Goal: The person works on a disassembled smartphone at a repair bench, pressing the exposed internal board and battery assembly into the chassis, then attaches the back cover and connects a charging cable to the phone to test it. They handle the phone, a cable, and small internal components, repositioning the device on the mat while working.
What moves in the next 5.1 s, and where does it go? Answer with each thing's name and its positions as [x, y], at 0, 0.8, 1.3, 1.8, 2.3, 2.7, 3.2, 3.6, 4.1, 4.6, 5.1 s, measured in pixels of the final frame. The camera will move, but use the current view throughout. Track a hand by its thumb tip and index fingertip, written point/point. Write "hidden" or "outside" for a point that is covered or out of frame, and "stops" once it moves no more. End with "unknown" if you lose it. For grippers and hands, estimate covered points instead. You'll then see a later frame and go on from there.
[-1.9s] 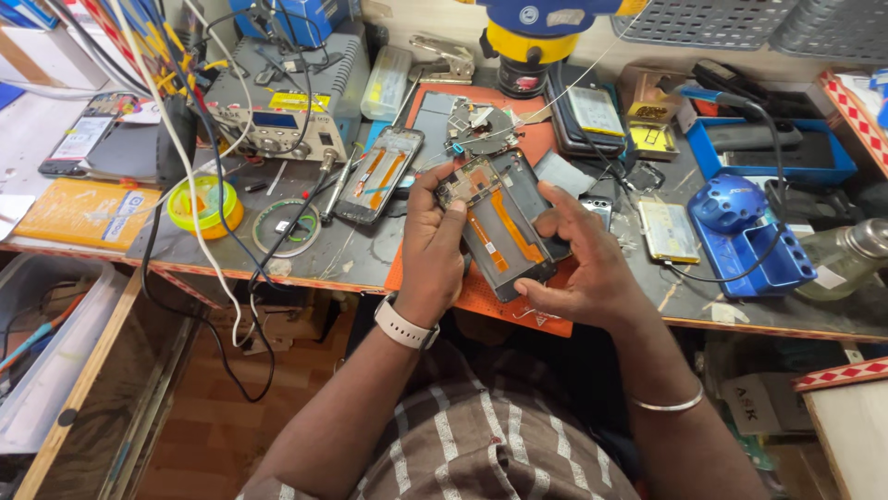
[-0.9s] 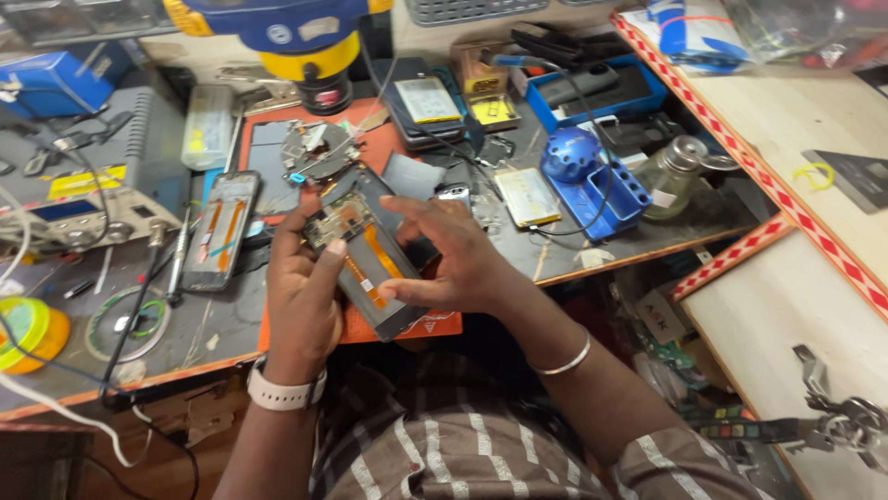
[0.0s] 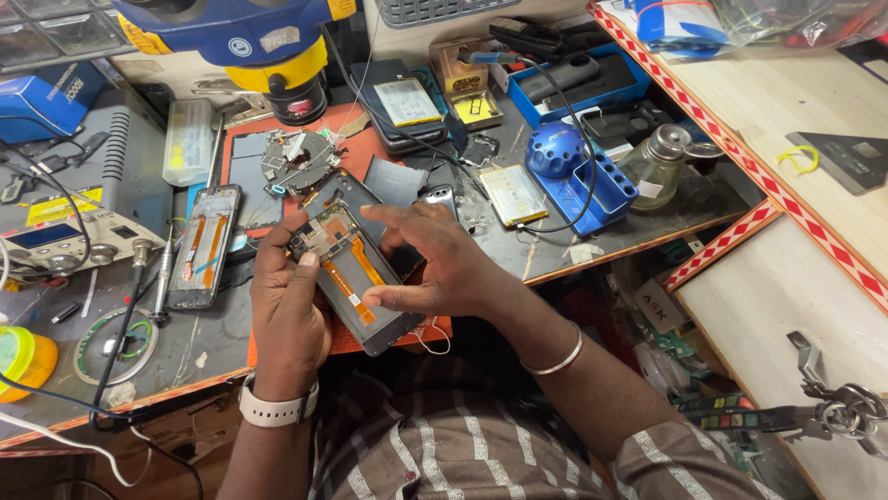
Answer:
disassembled black smartphone: [352, 275] [363, 283] [361, 282] [338, 243] [338, 238] [325, 239] [335, 247] [359, 274] [357, 288] [320, 271] [350, 277]
left hand: [311, 254]/[303, 215] [329, 251]/[330, 211] [327, 248]/[329, 210] [285, 235]/[274, 202] [277, 234]/[264, 202] [285, 237]/[257, 200] [318, 263]/[258, 199] [343, 278]/[307, 201] [334, 257]/[317, 214] [275, 245]/[259, 208] [316, 252]/[298, 210]
right hand: [374, 309]/[368, 211] [368, 293]/[355, 226] [359, 292]/[349, 227] [378, 302]/[376, 196] [373, 323]/[367, 198] [364, 318]/[355, 234] [372, 261]/[379, 200] [379, 259]/[384, 204] [380, 261]/[378, 213] [455, 192]/[450, 170] [502, 198]/[537, 170]

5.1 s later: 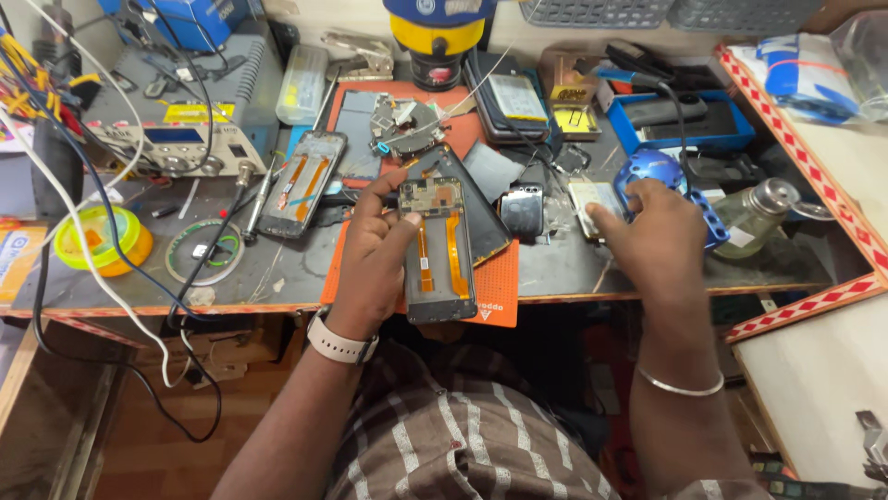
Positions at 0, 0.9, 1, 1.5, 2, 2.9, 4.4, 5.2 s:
disassembled black smartphone: [437, 250] [443, 244] [444, 247] [451, 244] [456, 238] [460, 243] [394, 244] [426, 248]
white phone battery with yellow edges: [595, 208] [475, 238] [448, 245] [449, 256] [456, 255] [461, 259] hidden hidden
left hand: [414, 218]/[406, 175] [408, 209]/[418, 170] [407, 212]/[416, 171] [433, 234]/[415, 167] [447, 245]/[416, 164] [452, 249]/[422, 168] [389, 258]/[377, 230] [409, 244]/[404, 212]
right hand: [593, 213]/[635, 194] [516, 217]/[505, 222] [492, 230]/[477, 233] [497, 242]/[466, 217] [484, 238]/[477, 213] [479, 218]/[472, 193] [435, 259]/[426, 245] [448, 244]/[444, 242]

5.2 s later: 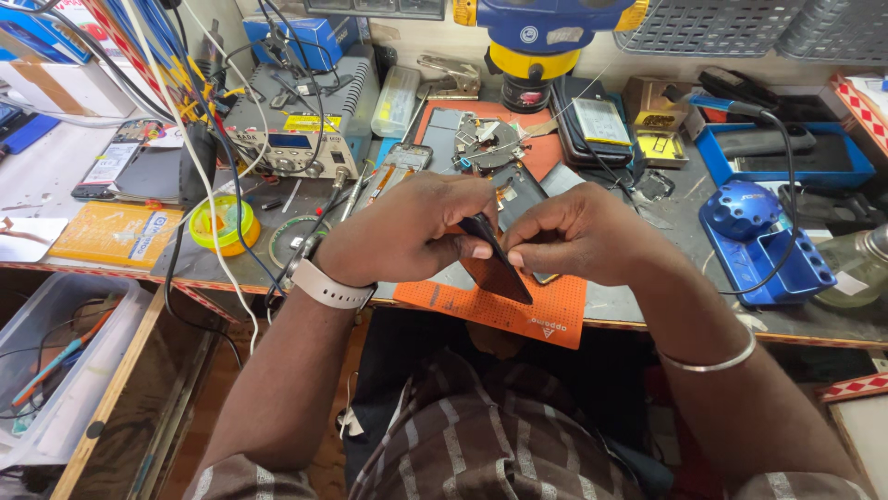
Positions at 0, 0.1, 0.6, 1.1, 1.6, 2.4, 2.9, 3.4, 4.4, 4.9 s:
left hand: [483, 255]/[481, 225] [485, 254]/[484, 224] [488, 249]/[484, 218] [495, 244]/[491, 210] [492, 245]/[488, 213] [511, 251]/[489, 222] stops

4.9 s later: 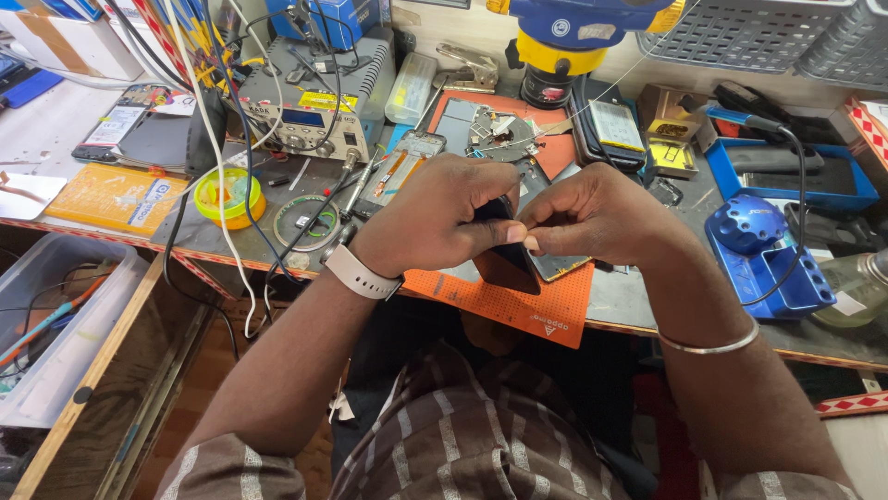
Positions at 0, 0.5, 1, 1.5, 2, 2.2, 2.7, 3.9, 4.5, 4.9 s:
disassembled black smartphone: [506, 251] [505, 252] [507, 250] [508, 224] [502, 223] [514, 218] [509, 222] [493, 243] [403, 164] [370, 229]
dark blue charging cable: [250, 212] [250, 212] [250, 212] [250, 212] [250, 212] [250, 212] [184, 183] hidden [573, 321] [675, 291]
left hand: [525, 240]/[502, 213] [524, 240]/[504, 214] [529, 235]/[508, 210] [542, 188]/[523, 156] [516, 170]/[483, 120] [356, 167]/[318, 146] [257, 230]/[215, 209] [478, 197]/[493, 188] [365, 126]/[378, 122] [345, 205]/[344, 160]
right hand: [529, 244]/[525, 238] [525, 244]/[523, 239] [527, 245]/[521, 237] [532, 227]/[521, 201] [515, 224]/[530, 205] [528, 216]/[524, 190] [520, 218]/[521, 194] [517, 231]/[509, 200] [651, 359]/[640, 326] [860, 361]/[847, 329]

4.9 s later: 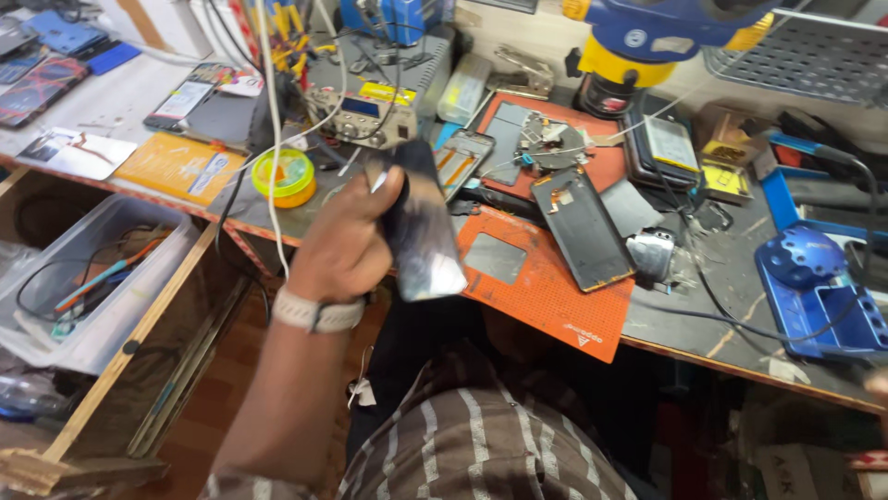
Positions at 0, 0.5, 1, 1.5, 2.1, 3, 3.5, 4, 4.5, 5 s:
disassembled black smartphone: [416, 222] [497, 255] [527, 232] stops
dark blue charging cable: [721, 319] [572, 317] [521, 320] [523, 317] [525, 316] [526, 315] [523, 318] [537, 312] stops
small charging plug adapter: hidden hidden hidden hidden hidden hidden hidden [560, 261] [568, 268] [563, 284]
left hand: [395, 196]/[398, 152] [423, 204]/[445, 206] [513, 218]/[480, 159] [392, 177]/[380, 165] [345, 178]/[343, 174] [327, 160]/[325, 163] [477, 209]/[477, 195] [546, 256]/[545, 236] [552, 262]/[553, 246] [556, 274]/[557, 258]
right hand: outside [693, 252]/[684, 235] [648, 271]/[636, 261] [657, 270]/[647, 259] [658, 271]/[644, 260] [649, 275]/[633, 264] [646, 261]/[630, 251] [588, 283]/[590, 269] [590, 287]/[590, 274] [578, 300]/[576, 290]

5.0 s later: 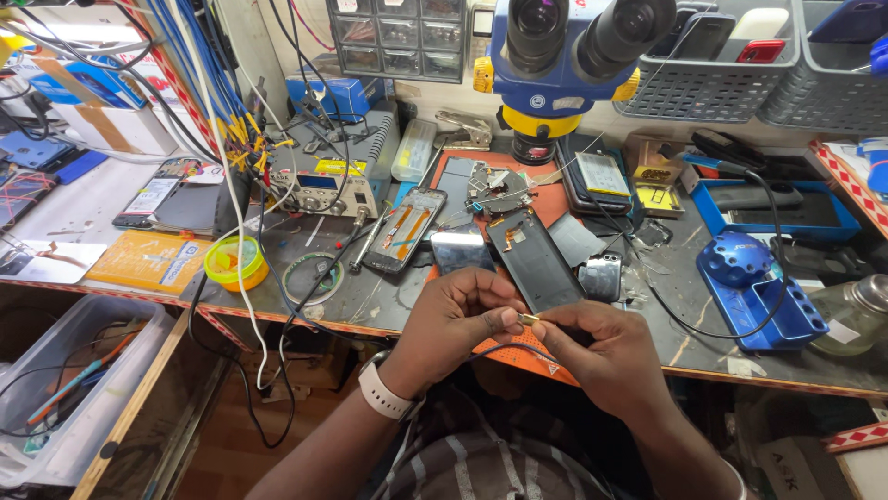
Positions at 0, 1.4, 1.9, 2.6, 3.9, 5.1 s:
disassembled black smartphone: [462, 254] [458, 254] [476, 243] [470, 244] [460, 238] [462, 229]
small charging plug adapter: [523, 318] [533, 261] [535, 267] [514, 284] stops
left hand: [514, 310]/[513, 294] [451, 257]/[456, 251] [483, 258]/[478, 236] [472, 253]/[471, 240] [478, 261]/[460, 238] [492, 265]/[472, 225]
right hand: [540, 331]/[538, 322] [555, 290]/[539, 292] [552, 294]/[547, 283] [536, 307]/[539, 293] [533, 308]/[538, 296] [539, 304]/[539, 310]

